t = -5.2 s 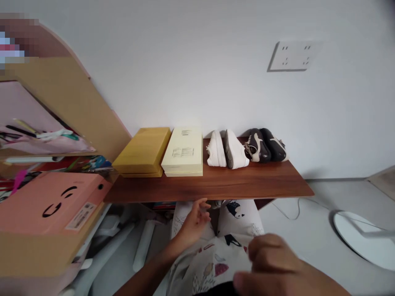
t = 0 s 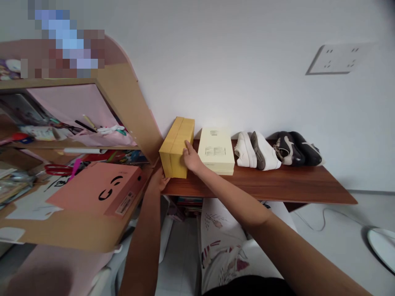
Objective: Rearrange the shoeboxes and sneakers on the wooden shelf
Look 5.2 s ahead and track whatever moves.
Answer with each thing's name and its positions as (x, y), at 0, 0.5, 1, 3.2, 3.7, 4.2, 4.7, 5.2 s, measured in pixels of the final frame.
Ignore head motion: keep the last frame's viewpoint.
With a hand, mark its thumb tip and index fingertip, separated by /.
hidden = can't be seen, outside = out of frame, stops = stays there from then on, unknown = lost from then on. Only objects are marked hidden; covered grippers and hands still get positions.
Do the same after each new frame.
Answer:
right hand: (184, 148)/(186, 141) (175, 154)/(180, 157) (182, 157)/(187, 160) unknown

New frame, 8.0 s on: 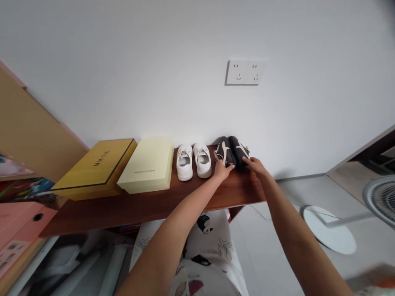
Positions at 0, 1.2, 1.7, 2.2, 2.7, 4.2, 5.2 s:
left hand: (232, 168)/(226, 162) (232, 169)/(232, 163) (225, 178)/(229, 168) (105, 192)/(110, 196) (78, 181)/(71, 181) (90, 192)/(88, 192) (183, 165)/(184, 165)
right hand: (244, 157)/(245, 162) (239, 167)/(239, 161) (236, 166)/(236, 160) (175, 198)/(179, 199) (154, 175)/(156, 181) (144, 201)/(141, 199) (213, 166)/(212, 166)

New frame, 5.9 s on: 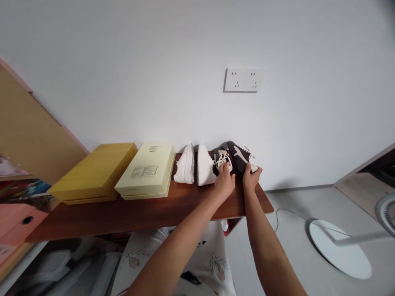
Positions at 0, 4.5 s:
mustard yellow shoebox: (96, 172) (79, 172)
black sneaker with cream laces: (223, 161) (214, 165)
black sneaker with cream laces: (242, 158) (227, 164)
left hand: (233, 177)/(230, 165) (65, 189)/(75, 184)
right hand: (248, 166)/(252, 166) (71, 179)/(100, 166)

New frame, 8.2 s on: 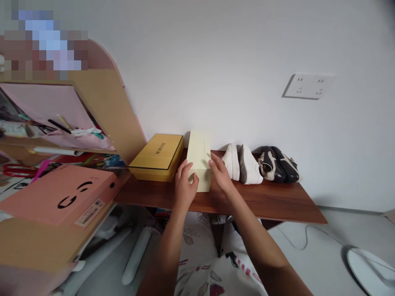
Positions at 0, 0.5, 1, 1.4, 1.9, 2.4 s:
left hand: (194, 175)/(192, 164) (189, 180)/(192, 180) (184, 176)/(182, 177) (185, 172)/(183, 172) (185, 177)/(179, 176) (240, 171)/(231, 166)
right hand: (208, 164)/(210, 155) (225, 166)/(222, 158) (216, 181)/(211, 176) (215, 175)/(211, 170) (228, 182)/(228, 175) (250, 175)/(249, 172)

